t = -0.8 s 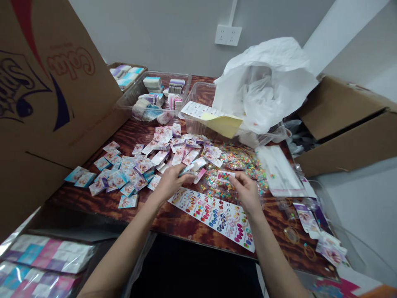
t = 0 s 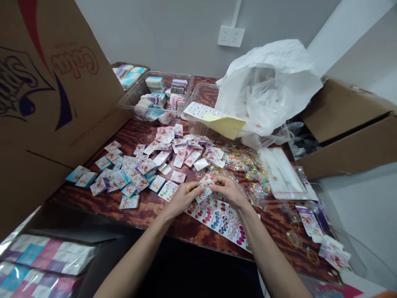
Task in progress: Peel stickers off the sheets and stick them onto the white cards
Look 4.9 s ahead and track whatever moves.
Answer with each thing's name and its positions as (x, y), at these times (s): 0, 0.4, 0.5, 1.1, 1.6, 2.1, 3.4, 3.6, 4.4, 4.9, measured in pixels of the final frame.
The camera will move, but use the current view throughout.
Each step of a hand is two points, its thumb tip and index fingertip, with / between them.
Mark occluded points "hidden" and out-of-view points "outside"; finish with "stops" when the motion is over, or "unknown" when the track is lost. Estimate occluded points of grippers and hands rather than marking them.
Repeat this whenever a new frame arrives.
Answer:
small nail sticker piece: (205, 191) (207, 197) (207, 193) (205, 195) (205, 195) (201, 200) (208, 209) (213, 231) (208, 209) (201, 200)
left hand: (204, 189)/(206, 194) (207, 193)/(208, 196) (206, 191)/(208, 193) (207, 197)/(205, 187) (207, 200)/(203, 185) (201, 200)/(203, 191) (200, 213)/(213, 205) (207, 223)/(219, 227) (208, 214)/(208, 224) (196, 196)/(194, 208)
right hand: (209, 185)/(215, 190) (208, 189)/(212, 198) (208, 188)/(211, 197) (210, 189)/(209, 184) (209, 190)/(211, 191) (209, 195)/(204, 198) (216, 207)/(210, 199) (224, 211)/(218, 217) (213, 201)/(212, 210) (213, 197)/(211, 198)

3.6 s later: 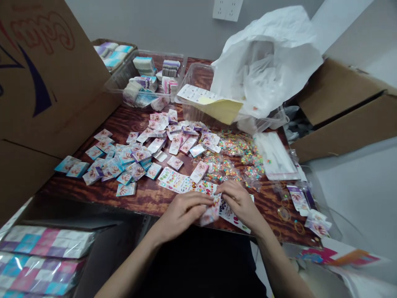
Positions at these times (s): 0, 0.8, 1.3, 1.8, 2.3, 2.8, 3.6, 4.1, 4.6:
small nail sticker piece: (211, 210) (205, 191) (199, 184) (209, 180) (213, 175) (222, 174) (206, 184) hidden hidden
pink and white card packet: (199, 171) (199, 171) (199, 171) (199, 171) (200, 170) (195, 167) (199, 183) (207, 185) (272, 220)
left hand: (205, 203)/(216, 206) (206, 195)/(205, 205) (193, 180)/(192, 191) (198, 184)/(194, 193) (198, 179)/(203, 174) (195, 175)/(194, 160) (201, 192)/(205, 177) (202, 191)/(209, 178) (262, 223)/(275, 212)
right hand: (221, 192)/(215, 197) (210, 183)/(209, 193) (210, 181)/(208, 182) (210, 182)/(211, 179) (215, 180)/(220, 182) (227, 175)/(230, 176) (208, 182)/(215, 184) (210, 183)/(213, 187) (281, 222)/(283, 229)

